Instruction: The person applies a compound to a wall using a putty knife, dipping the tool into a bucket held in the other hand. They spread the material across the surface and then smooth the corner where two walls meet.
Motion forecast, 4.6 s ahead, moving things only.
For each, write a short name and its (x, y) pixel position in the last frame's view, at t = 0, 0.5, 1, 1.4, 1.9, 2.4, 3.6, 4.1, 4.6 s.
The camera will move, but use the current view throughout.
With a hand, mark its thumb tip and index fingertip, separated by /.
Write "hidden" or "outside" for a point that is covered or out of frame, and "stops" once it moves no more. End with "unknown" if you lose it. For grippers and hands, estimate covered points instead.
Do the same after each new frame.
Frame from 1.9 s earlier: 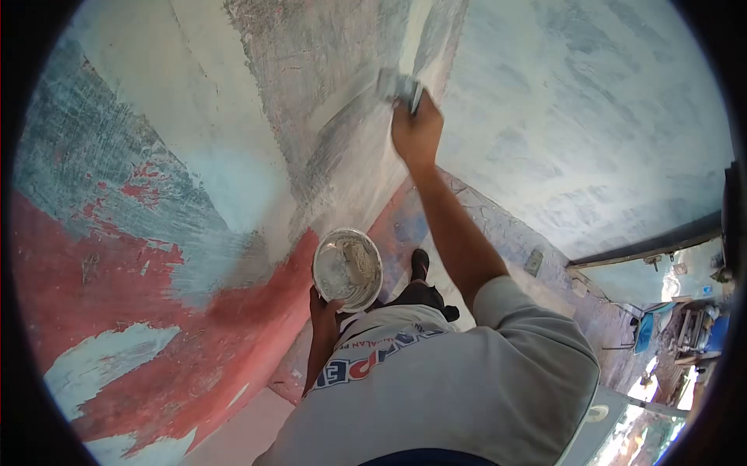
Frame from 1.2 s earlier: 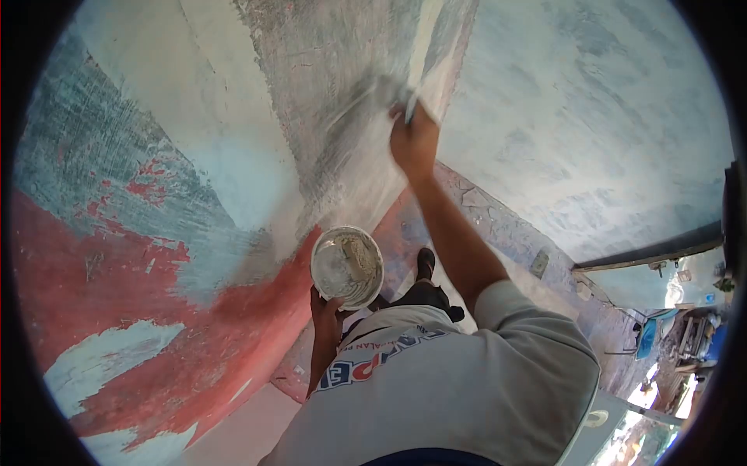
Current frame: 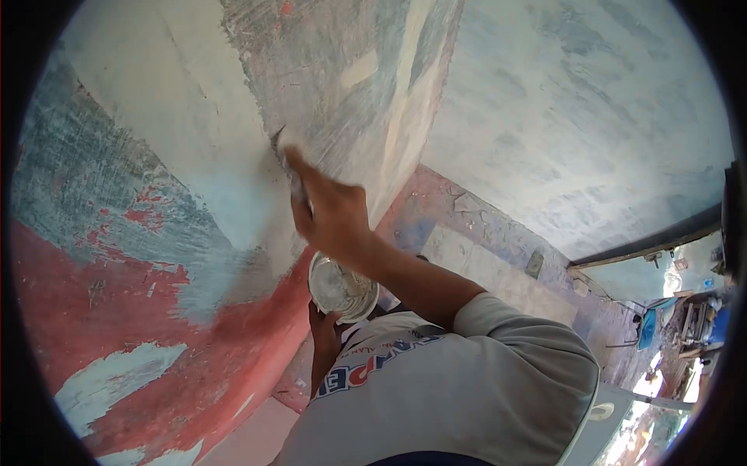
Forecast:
small white bucket of compound: (342, 289) (343, 283) (347, 273) (345, 294) (343, 287) (338, 283) (340, 280) (338, 279) (332, 288)
putty knife: (289, 165) (387, 68) (385, 90) (272, 191) (285, 181) (403, 50) (395, 97) (315, 206) (311, 218)
right hand: (295, 187)/(292, 151) (388, 79)/(389, 69) (387, 102)/(390, 103) (291, 224)/(273, 181) (307, 192)/(290, 152) (405, 63)/(405, 50) (396, 106)/(393, 103) (341, 221)/(321, 199) (329, 240)/(311, 215)

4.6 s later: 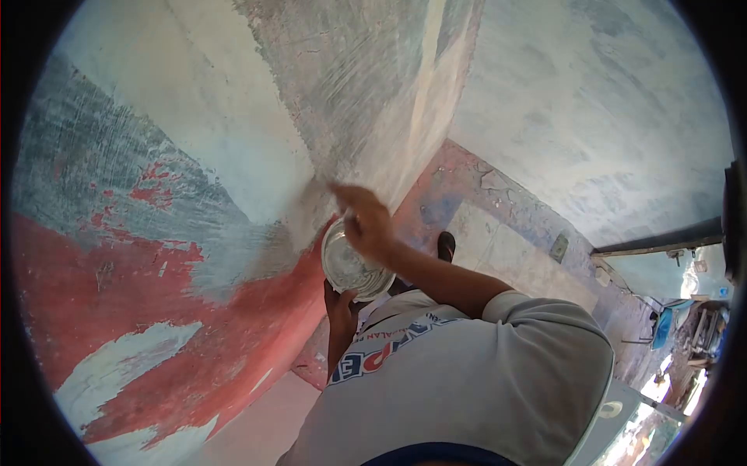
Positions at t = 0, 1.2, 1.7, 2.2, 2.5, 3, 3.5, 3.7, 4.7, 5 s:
small white bucket of compound: (354, 264) (362, 260) (363, 255) (363, 255) (369, 247) (370, 250) (367, 254) (366, 254) (364, 264) (364, 260)
putty knife: (333, 192) (419, 7) (386, 52) (292, 119) (417, 14) (392, 37) (296, 147) (404, 24) (298, 167) (300, 36)
right hand: (351, 215)/(333, 189) (426, 20)/(429, 18) (393, 75)/(393, 72) (317, 148)/(290, 100) (420, 32)/(408, 22) (398, 60)/(400, 55) (327, 150)/(303, 106) (409, 41)/(419, 13) (319, 183)/(295, 153) (347, 49)/(314, 33)

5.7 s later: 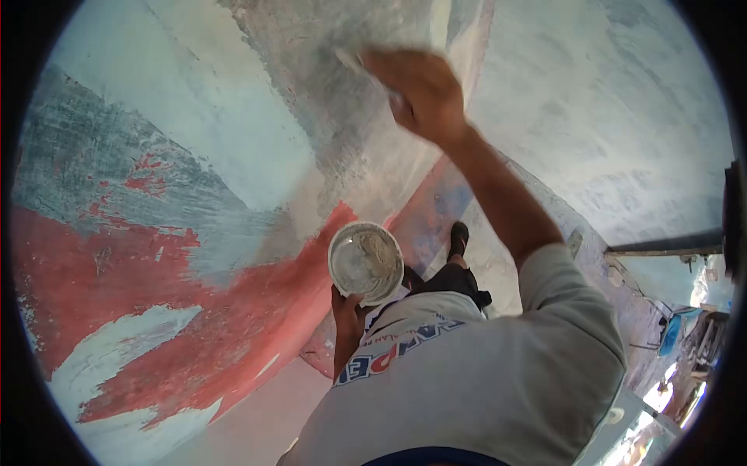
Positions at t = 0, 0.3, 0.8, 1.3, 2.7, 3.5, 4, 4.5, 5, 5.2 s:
small white bucket of compound: (365, 263) (369, 264) (365, 271) (372, 262) (369, 255) (371, 252) (362, 256) (364, 253) stops
putty knife: (354, 63) (331, 71) (386, 116) (352, 143) outside outside (384, 158) (345, 121) outside (366, 18)
left hand: (361, 297)/(348, 272) (364, 297)/(352, 274) (361, 305)/(347, 283) (365, 296)/(352, 273) (365, 289)/(348, 265) (364, 286)/(349, 261) (358, 288)/(342, 265) (360, 288)/(344, 264) (358, 282)/(343, 257) (358, 282)/(344, 257)
right hand: (392, 86)/(367, 65) (364, 78)/(335, 63) (404, 138)/(383, 123) (366, 143)/(344, 135) outside outside (402, 168)/(383, 159) (365, 131)/(339, 120) (410, 1)/outside (400, 33)/(364, 15)

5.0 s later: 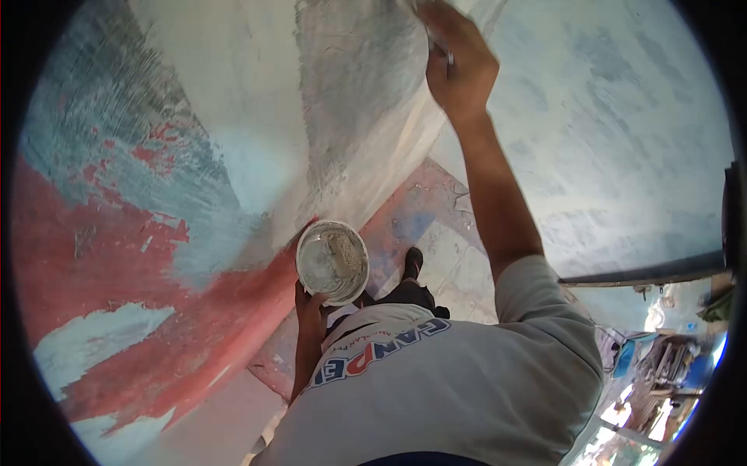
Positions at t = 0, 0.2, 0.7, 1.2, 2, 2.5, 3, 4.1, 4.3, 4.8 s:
small white bucket of compound: (333, 263) (334, 263) (337, 261) (335, 262) (334, 260) (339, 263) (335, 263) (380, 237) (367, 243) (374, 236)
putty knife: (423, 20) (392, 43) (411, 60) (370, 171) (383, 154) (357, 92) (436, 43) (386, 89) (387, 159) (415, 35)
left hand: (326, 296)/(312, 270) (327, 296)/(312, 270) (329, 294)/(318, 270) (328, 293)/(317, 268) (327, 292)/(315, 269) (329, 295)/(317, 271) (329, 295)/(315, 271) (380, 269)/(361, 248) (365, 276)/(349, 257) (374, 268)/(355, 249)
right hand: (438, 38)/(421, 8) (416, 63)/(393, 40) (434, 83)/(415, 60) (382, 182)/(367, 171) (394, 165)/(380, 155) (381, 110)/(360, 91) (451, 67)/(438, 40) (399, 104)/(390, 91) (395, 168)/(382, 159) (431, 51)/(418, 31)

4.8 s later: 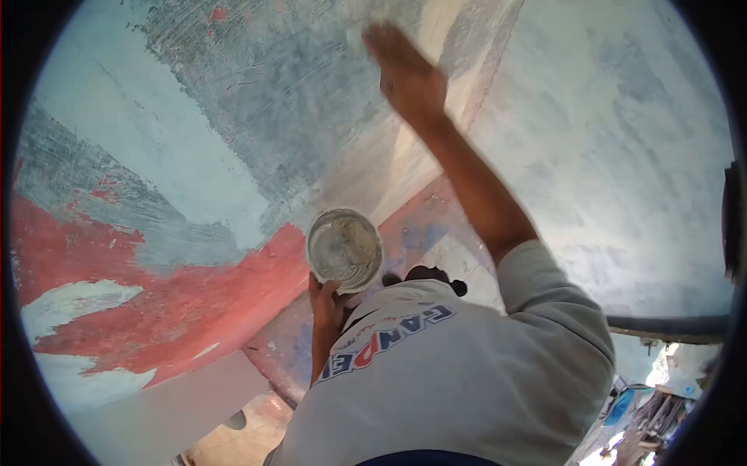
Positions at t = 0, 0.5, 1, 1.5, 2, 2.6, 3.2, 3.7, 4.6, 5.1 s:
small white bucket of compound: (344, 250) (340, 257) (340, 259) (342, 259) (331, 257) (328, 263) (332, 259) (333, 260) (331, 258) (334, 246)
putty knife: (366, 42) (390, 77) (372, 158) (386, 16) (371, 61) (380, 133) (381, 161) (399, 49) (381, 131) (383, 203)
left hand: (337, 283)/(325, 261) (347, 295)/(332, 278) (337, 291)/(326, 270) (339, 293)/(327, 271) (330, 291)/(317, 270) (325, 293)/(313, 273) (330, 291)/(320, 271) (330, 293)/(320, 271) (330, 291)/(317, 268) (335, 281)/(316, 259)
right hand: (391, 59)/(366, 37) (405, 91)/(386, 73) (383, 168)/(366, 158) (409, 33)/(389, 11) (388, 78)/(367, 60) (394, 143)/(376, 130) (397, 163)/(382, 151) (423, 63)/(403, 42) (390, 142)/(377, 124) (386, 208)/(389, 205)

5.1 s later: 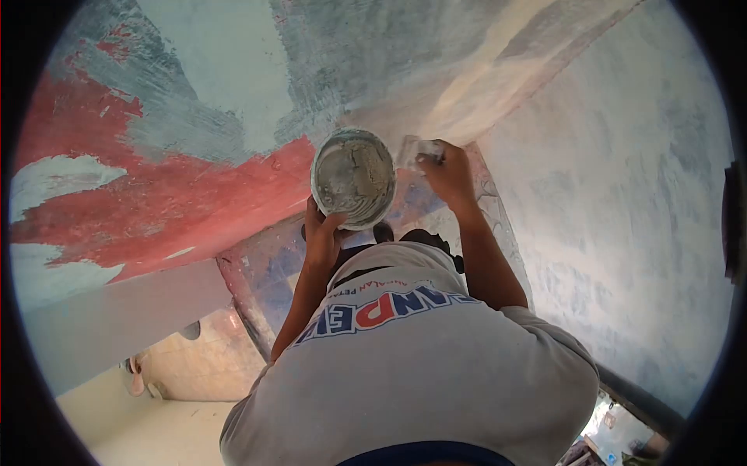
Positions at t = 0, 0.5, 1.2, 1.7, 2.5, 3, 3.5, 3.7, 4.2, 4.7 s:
small white bucket of compound: (353, 179) (356, 176) (360, 181) (353, 171) (346, 190) (303, 200) (287, 205) (284, 211) stops
putty knife: (419, 153) (385, 164) (380, 167) (367, 165) outside outside outside outside outside outside
left hand: (343, 217)/(329, 187) (352, 215)/(335, 186) (357, 219)/(338, 183) (352, 211)/(334, 180) (335, 227)/(324, 196) (290, 235)/(283, 204) (273, 242)/(267, 210) stops
right hand: (421, 159)/(424, 157) (388, 169)/(395, 164) (380, 173)/(387, 164) (366, 172)/(372, 165) outside outside outside outside outside outside/(323, 3)

